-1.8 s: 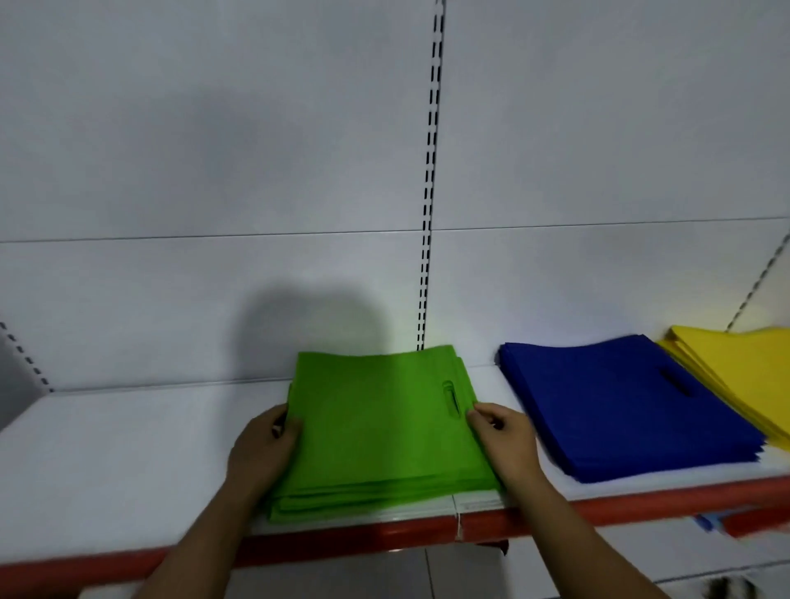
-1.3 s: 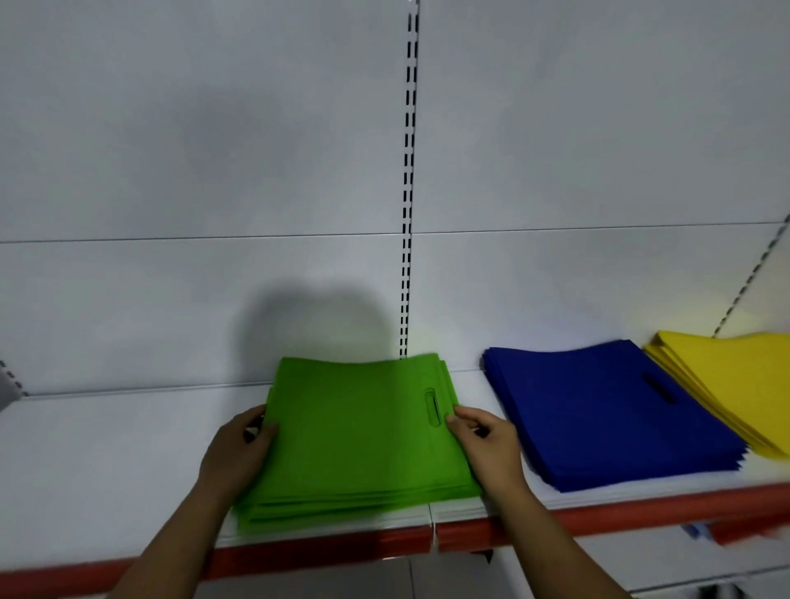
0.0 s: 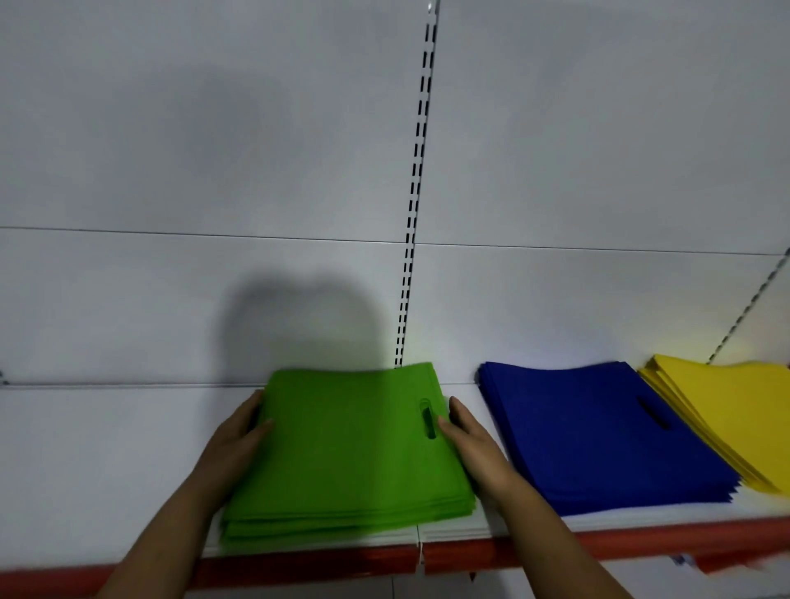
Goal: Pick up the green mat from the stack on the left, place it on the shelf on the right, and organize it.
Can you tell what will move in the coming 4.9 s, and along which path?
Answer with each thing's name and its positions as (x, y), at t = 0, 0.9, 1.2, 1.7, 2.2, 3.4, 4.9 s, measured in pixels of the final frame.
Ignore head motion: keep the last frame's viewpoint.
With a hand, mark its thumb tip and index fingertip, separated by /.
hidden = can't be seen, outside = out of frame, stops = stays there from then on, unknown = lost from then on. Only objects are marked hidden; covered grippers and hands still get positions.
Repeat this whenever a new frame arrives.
left hand: (271, 421)/(265, 388) (265, 444)/(273, 391) (284, 434)/(284, 405) (301, 543)/(326, 477) (304, 521)/(335, 467) (309, 523)/(343, 479) (261, 409)/(257, 381)
right hand: (436, 417)/(446, 398) (438, 439)/(434, 399) (438, 426)/(450, 387) (414, 535)/(390, 480) (421, 518)/(393, 470) (416, 520)/(384, 482) (431, 394)/(436, 377)

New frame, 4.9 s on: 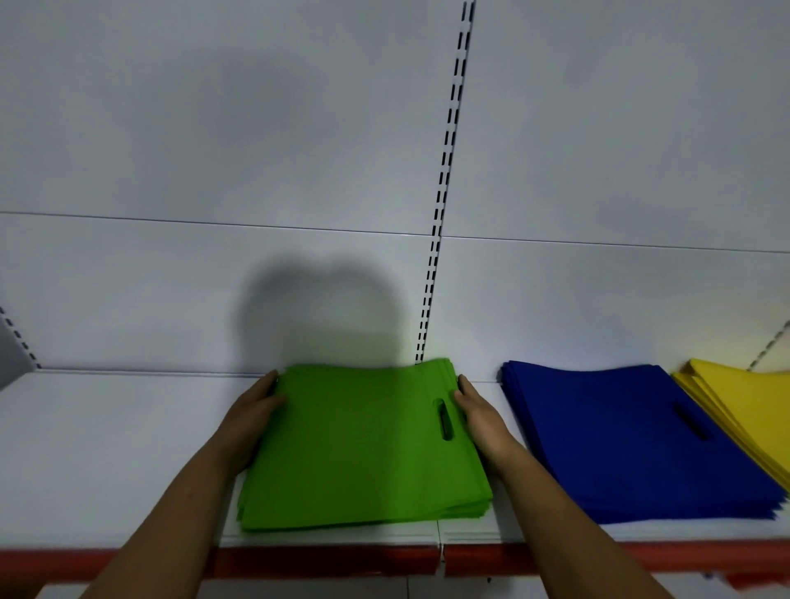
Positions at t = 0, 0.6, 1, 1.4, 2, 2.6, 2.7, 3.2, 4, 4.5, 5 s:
left hand: (283, 401)/(278, 373) (289, 391)/(280, 361) (316, 534)/(352, 486) (320, 527)/(353, 473) (308, 519)/(338, 463) (303, 523)/(337, 465) (297, 506)/(319, 437) (277, 433)/(282, 412) (281, 438)/(271, 398) (309, 518)/(342, 466) (309, 516)/(344, 471)
right hand: (455, 392)/(459, 375) (447, 396)/(460, 373) (425, 542)/(389, 494) (444, 528)/(405, 481) (447, 526)/(418, 475) (447, 522)/(414, 469) (448, 535)/(424, 456) (473, 427)/(448, 426) (461, 438)/(470, 412) (445, 522)/(416, 470) (443, 523)/(412, 469)

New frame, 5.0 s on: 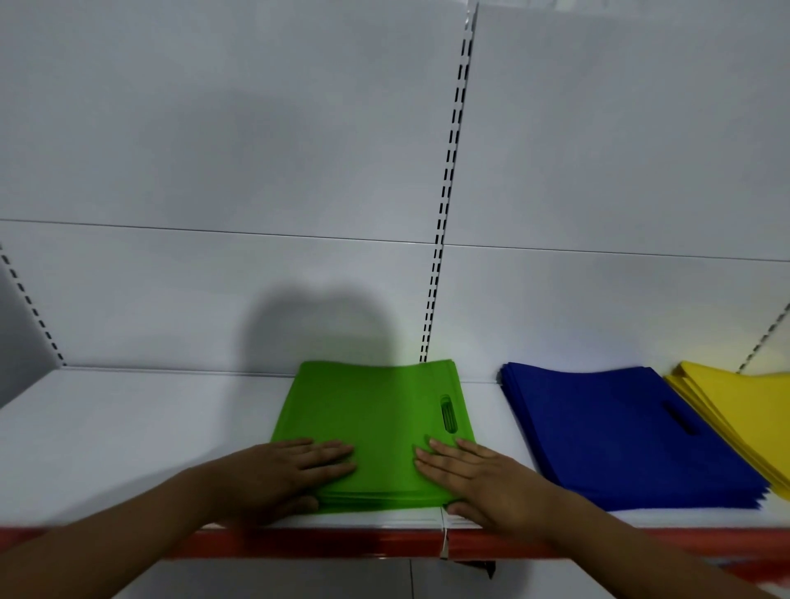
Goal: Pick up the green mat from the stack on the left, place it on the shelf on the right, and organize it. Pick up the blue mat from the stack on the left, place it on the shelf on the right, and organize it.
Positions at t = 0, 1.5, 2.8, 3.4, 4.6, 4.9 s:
stack of green fabric bags: (375, 431) (375, 431) (370, 432) (371, 436) (456, 424) (456, 424)
left hand: (322, 499)/(355, 458) (282, 367)/(297, 363) (327, 417)/(316, 380) (314, 385)/(316, 385) (673, 465)/(653, 409) (773, 477)/(730, 419)
right hand: (446, 506)/(417, 457) (478, 371)/(455, 378) (418, 446)/(437, 380) (426, 432)/(449, 378) outside outside

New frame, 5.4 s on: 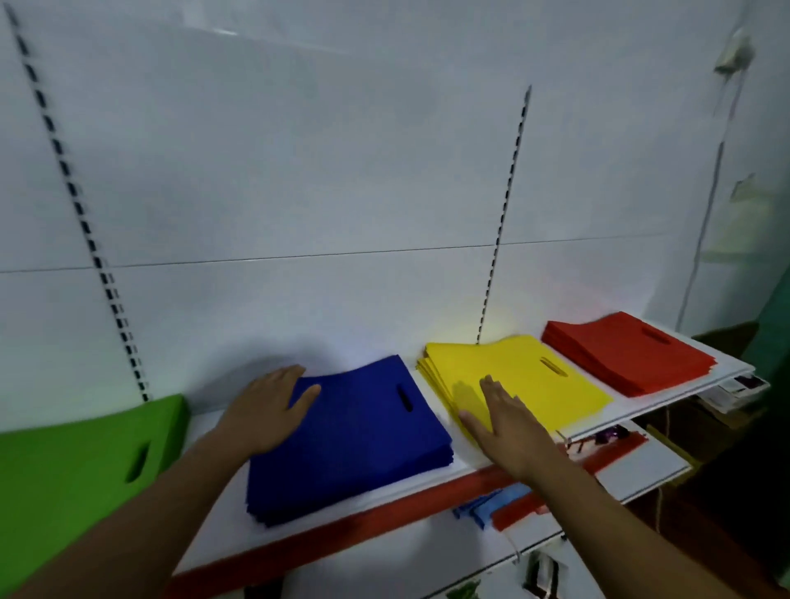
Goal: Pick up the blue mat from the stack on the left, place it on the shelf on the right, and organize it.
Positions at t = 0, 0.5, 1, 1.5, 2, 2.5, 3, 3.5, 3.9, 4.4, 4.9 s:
left hand: (316, 389)/(303, 365) (254, 386)/(243, 387) (255, 403)/(268, 397) (269, 431)/(260, 405) (287, 429)/(276, 403) (322, 494)/(336, 443) (326, 495)/(343, 447) (323, 495)/(343, 447) (317, 479)/(326, 433) (298, 403)/(280, 384) (251, 383)/(268, 383)
right hand: (465, 411)/(485, 375) (407, 360)/(411, 352) (414, 371)/(408, 393) (410, 383)/(399, 381) (403, 388)/(405, 356) (416, 460)/(384, 427) (418, 463)/(389, 428) (422, 468)/(395, 435) (420, 454)/(388, 415) (376, 377)/(377, 360) (402, 356)/(393, 356)

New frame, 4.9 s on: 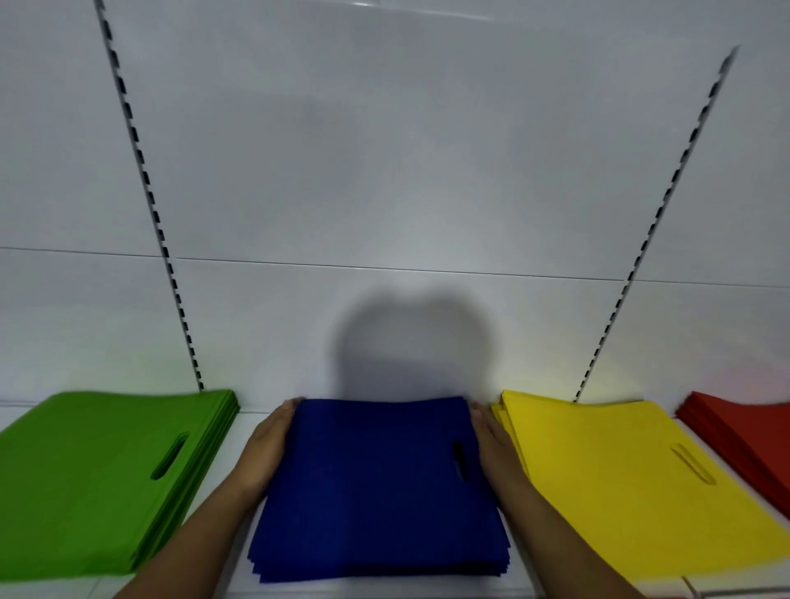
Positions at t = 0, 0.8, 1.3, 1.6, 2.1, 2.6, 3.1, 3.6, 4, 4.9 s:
left hand: (294, 403)/(314, 404) (288, 428)/(315, 429) (286, 430)/(304, 427) (291, 428)/(312, 430) (325, 503)/(334, 449) (333, 579)/(365, 516) (304, 463)/(310, 427) (291, 468)/(293, 429) (353, 468)/(338, 421) (320, 412)/(330, 418)
right hand: (474, 409)/(464, 404) (478, 426)/(459, 431) (482, 435)/(466, 430) (473, 438)/(466, 429) (449, 514)/(443, 445) (462, 576)/(431, 511) (475, 477)/(475, 426) (476, 457)/(475, 437) (421, 491)/(446, 420) (465, 419)/(465, 402)

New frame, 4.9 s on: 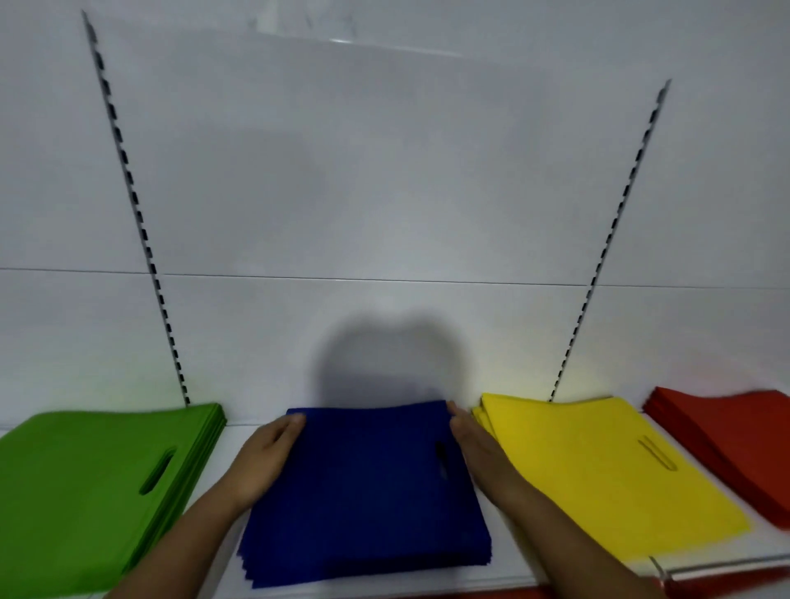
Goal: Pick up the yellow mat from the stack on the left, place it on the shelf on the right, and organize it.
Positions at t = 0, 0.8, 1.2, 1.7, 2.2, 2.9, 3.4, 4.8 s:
stack of blue fabric bags: (367, 489) (463, 476) stops
stack of yellow fabric bags: (599, 469) (599, 469) (599, 469) (599, 469) (608, 480) (596, 476) (590, 479) (617, 474)
left hand: (309, 416)/(319, 423) (691, 504)/(684, 465) outside (703, 473)/(665, 440) (537, 439)/(505, 425) (536, 452)/(494, 427) (521, 469)/(497, 432) (630, 560)/(634, 505)
right hand: (447, 417)/(448, 403) outside outside outside (698, 431)/(677, 430) (671, 435)/(653, 421) (666, 460)/(648, 429) (720, 553)/(665, 501)

